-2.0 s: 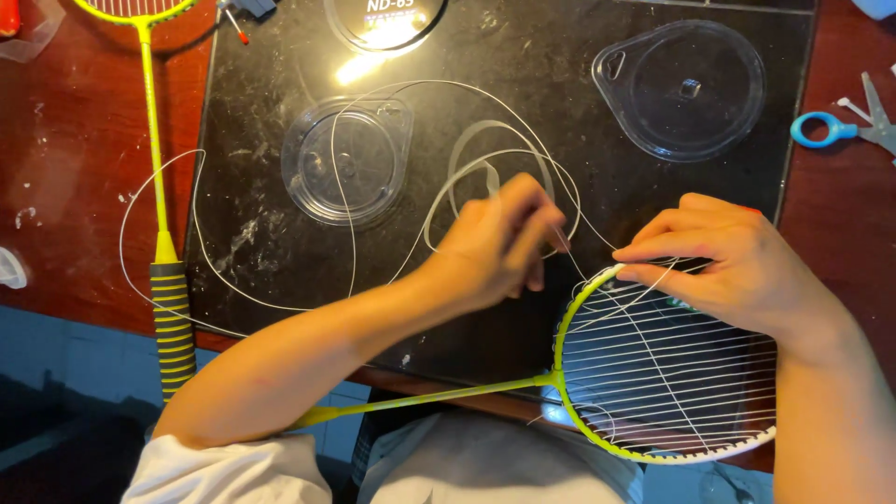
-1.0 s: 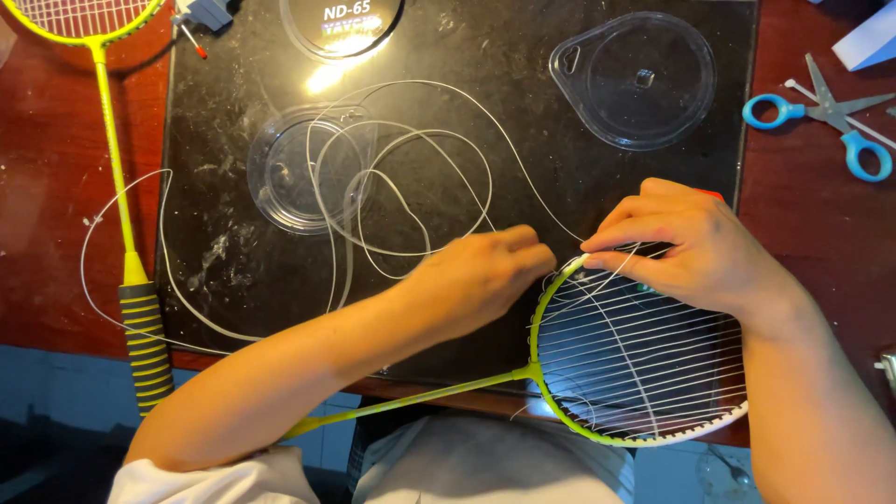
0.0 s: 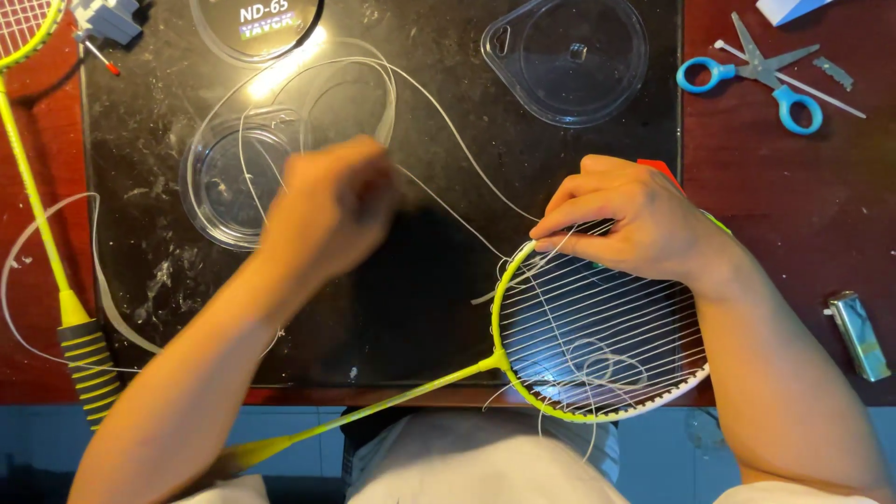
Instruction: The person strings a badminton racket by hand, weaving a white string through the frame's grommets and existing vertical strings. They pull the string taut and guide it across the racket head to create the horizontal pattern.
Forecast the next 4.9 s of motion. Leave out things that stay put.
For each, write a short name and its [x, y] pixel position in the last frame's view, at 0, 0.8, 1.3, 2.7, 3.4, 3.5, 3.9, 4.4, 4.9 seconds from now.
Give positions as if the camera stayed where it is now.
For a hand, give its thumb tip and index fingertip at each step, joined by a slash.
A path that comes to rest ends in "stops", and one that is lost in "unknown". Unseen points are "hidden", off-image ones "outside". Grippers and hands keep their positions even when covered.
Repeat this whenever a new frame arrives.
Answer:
long white racket string: [322, 154] [289, 203] [276, 173] [273, 202] [320, 202] [322, 202] [316, 207] [320, 208] [314, 222]
left hand: [391, 182]/[388, 177] [487, 279]/[495, 256] [364, 190]/[348, 183] [270, 159]/[266, 161] [459, 258]/[451, 243] [444, 248]/[433, 230] [443, 236]/[432, 223] [437, 256]/[439, 234] [482, 299]/[479, 288]
right hand: [548, 250]/[539, 233] [546, 250]/[540, 235] [550, 251]/[543, 236] [544, 251]/[538, 234] [545, 252]/[536, 237] [544, 252]/[537, 237] [542, 253]/[535, 238] [543, 251]/[544, 232] [532, 287]/[532, 273]

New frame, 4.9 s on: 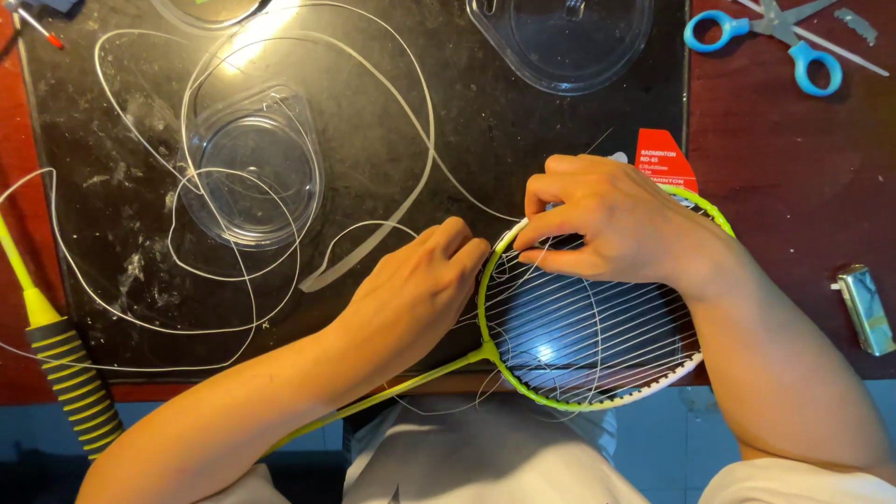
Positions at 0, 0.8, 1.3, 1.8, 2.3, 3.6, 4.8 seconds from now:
long white racket string: [287, 203] [289, 222] [292, 224] [290, 226] [290, 226] [291, 229] [288, 236]
right hand: [527, 264]/[527, 249] [550, 265]/[554, 253] [564, 259]/[566, 248] [544, 293]/[541, 269] [529, 284]/[555, 270] [544, 283]/[540, 253] [529, 284]/[527, 262]

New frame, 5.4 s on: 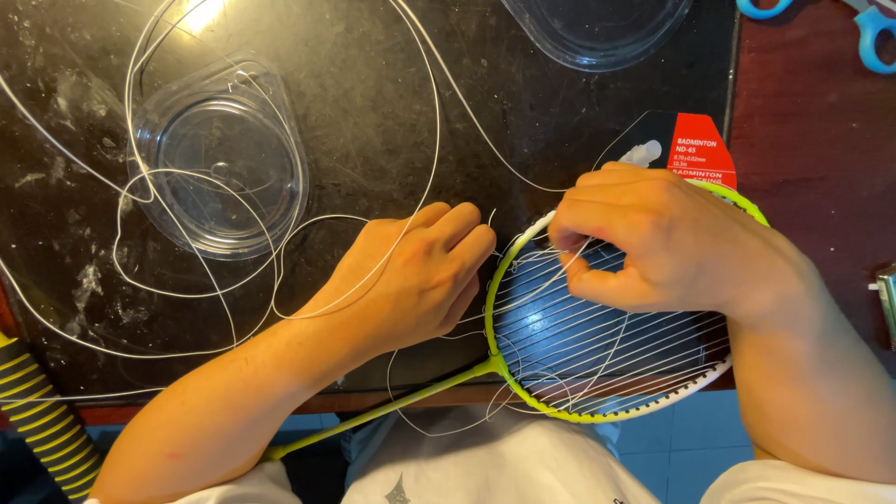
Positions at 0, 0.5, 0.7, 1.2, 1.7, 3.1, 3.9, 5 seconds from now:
long white racket string: [269, 221] [266, 221] [268, 221] [266, 221] [290, 195] [279, 191] [275, 218] [252, 178]
left hand: [479, 272]/[468, 259] [480, 277]/[469, 262] [478, 277]/[469, 262] [451, 260]/[441, 237] [226, 89]/[190, 93] [361, 152]/[356, 139] [509, 274]/[523, 250] [44, 14]/[39, 8]
right hand: [566, 273]/[570, 246] [564, 271]/[574, 254] [572, 273]/[585, 253] [568, 254]/[565, 239] [575, 227]/[566, 223] [569, 238]/[554, 219] [569, 233]/[556, 212] [566, 229]/[555, 210]

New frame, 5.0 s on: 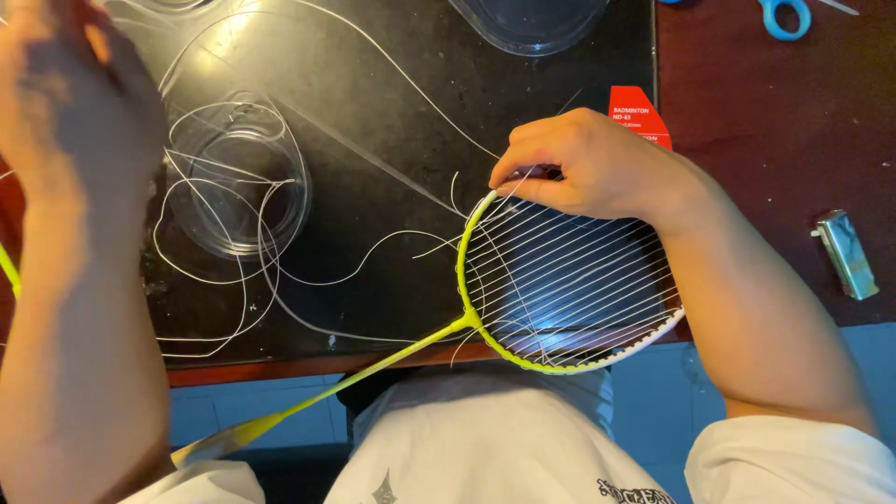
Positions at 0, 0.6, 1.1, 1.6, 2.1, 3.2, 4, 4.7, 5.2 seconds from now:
long white racket string: [252, 179] [264, 165] [239, 151] [236, 161] [249, 159] [218, 165] [211, 178] [239, 178] [239, 187]
left hand: [101, 53]/[98, 50] [449, 231]/[468, 204] [407, 200]/[418, 179] [175, 103]/[173, 104] [445, 219]/[451, 203] [149, 137]/[137, 121] [444, 228]/[448, 214] [221, 116]/[204, 110] [233, 115]/[216, 110]
right hand: [509, 197]/[500, 183] [515, 198]/[504, 181] [512, 206]/[496, 185] [509, 210]/[496, 196] [512, 211]/[497, 195] [512, 215]/[493, 196] [512, 215]/[494, 201] [513, 222]/[495, 201] [515, 239]/[489, 203]

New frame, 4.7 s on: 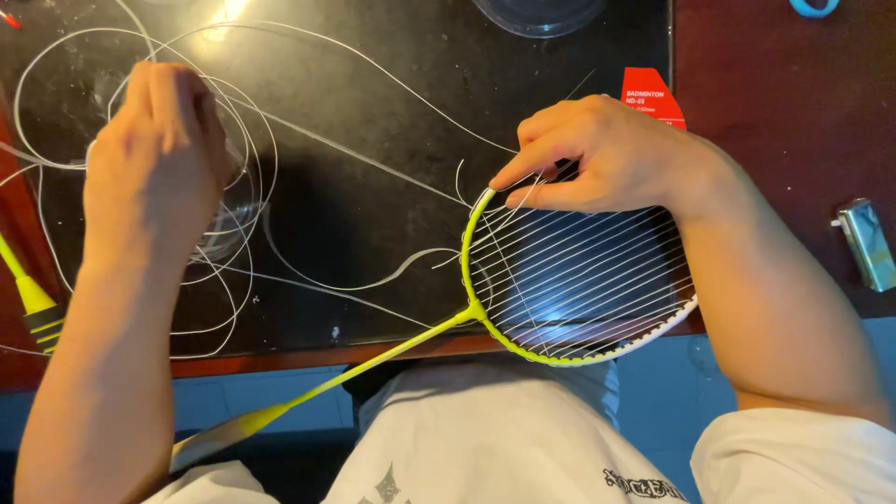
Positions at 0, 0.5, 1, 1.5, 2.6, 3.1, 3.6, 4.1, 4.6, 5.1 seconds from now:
long white racket string: [231, 168] [232, 177] [167, 192] [198, 190] [228, 165] [237, 165] [238, 165] [232, 171] stops
left hand: [210, 102]/[191, 96] [224, 102]/[206, 96] [269, 115]/[258, 82] [477, 217]/[469, 211] [457, 181]/[460, 184] [471, 197]/[465, 184] [469, 196]/[466, 185] [471, 197]/[468, 186] [471, 204]/[470, 193] [475, 203]/[469, 189]
right hand: [517, 211]/[498, 189] [519, 229]/[492, 191] [523, 203]/[524, 198] [521, 200]/[531, 186] [526, 212]/[509, 192] [520, 208]/[511, 190] [522, 207]/[512, 192] [519, 209]/[511, 190] [521, 207]/[505, 186] [520, 211]/[502, 188]

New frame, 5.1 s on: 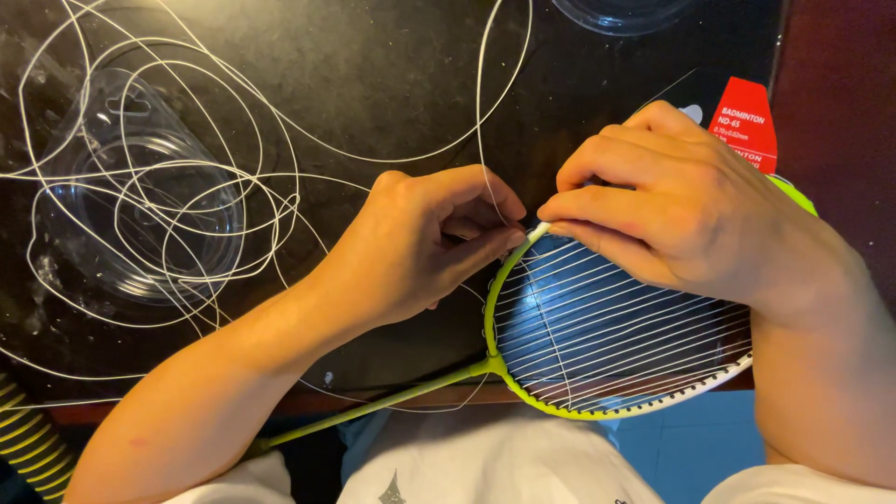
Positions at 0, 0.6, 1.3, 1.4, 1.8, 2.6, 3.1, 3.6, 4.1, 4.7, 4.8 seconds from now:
long white racket string: [203, 182] [200, 188] [220, 185] [214, 189] [193, 194] [210, 197] [221, 185] [221, 181] [214, 188] [211, 198] [211, 195]
left hand: [521, 237]/[514, 217] [520, 244]/[508, 235] [516, 242]/[505, 235] [516, 242]/[505, 233] [517, 236]/[513, 229] [472, 267]/[487, 205] [468, 284]/[448, 278] [454, 300]/[446, 293] [470, 306]/[467, 289] [483, 276]/[493, 270] [488, 280]/[492, 280]
right hand: [570, 245]/[552, 216] [560, 256]/[552, 228] [607, 239]/[604, 206] [626, 231]/[628, 202] [609, 258]/[619, 225] [605, 244]/[599, 205] [606, 234]/[609, 205] [606, 233]/[607, 201] [612, 232]/[614, 202] [616, 226]/[619, 199] [620, 226]/[624, 198]

